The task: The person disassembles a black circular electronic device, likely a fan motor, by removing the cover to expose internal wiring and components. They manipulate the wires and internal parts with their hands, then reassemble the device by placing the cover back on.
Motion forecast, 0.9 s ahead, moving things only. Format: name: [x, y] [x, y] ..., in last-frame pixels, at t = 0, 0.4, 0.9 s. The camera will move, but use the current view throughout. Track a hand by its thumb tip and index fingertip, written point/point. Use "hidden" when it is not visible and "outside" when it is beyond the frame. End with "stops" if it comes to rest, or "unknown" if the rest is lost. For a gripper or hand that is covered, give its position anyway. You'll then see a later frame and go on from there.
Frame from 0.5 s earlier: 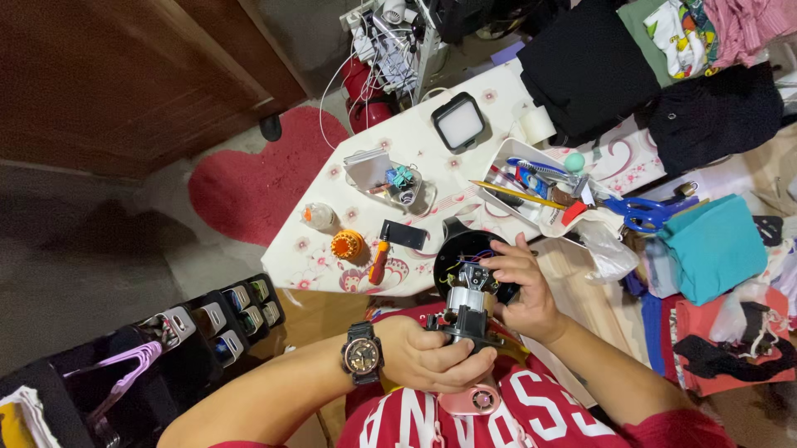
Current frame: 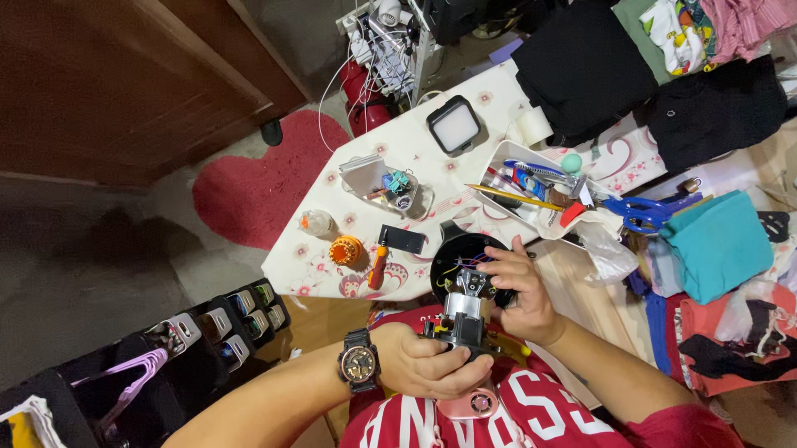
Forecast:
black round motor assembly: [466, 307] [465, 306] [446, 261]
left hand: [462, 370]/[484, 364] [464, 366]/[485, 366] [424, 267]/[404, 222]
right hand: [477, 299]/[500, 281] [475, 295]/[494, 273] [486, 285]/[495, 256]

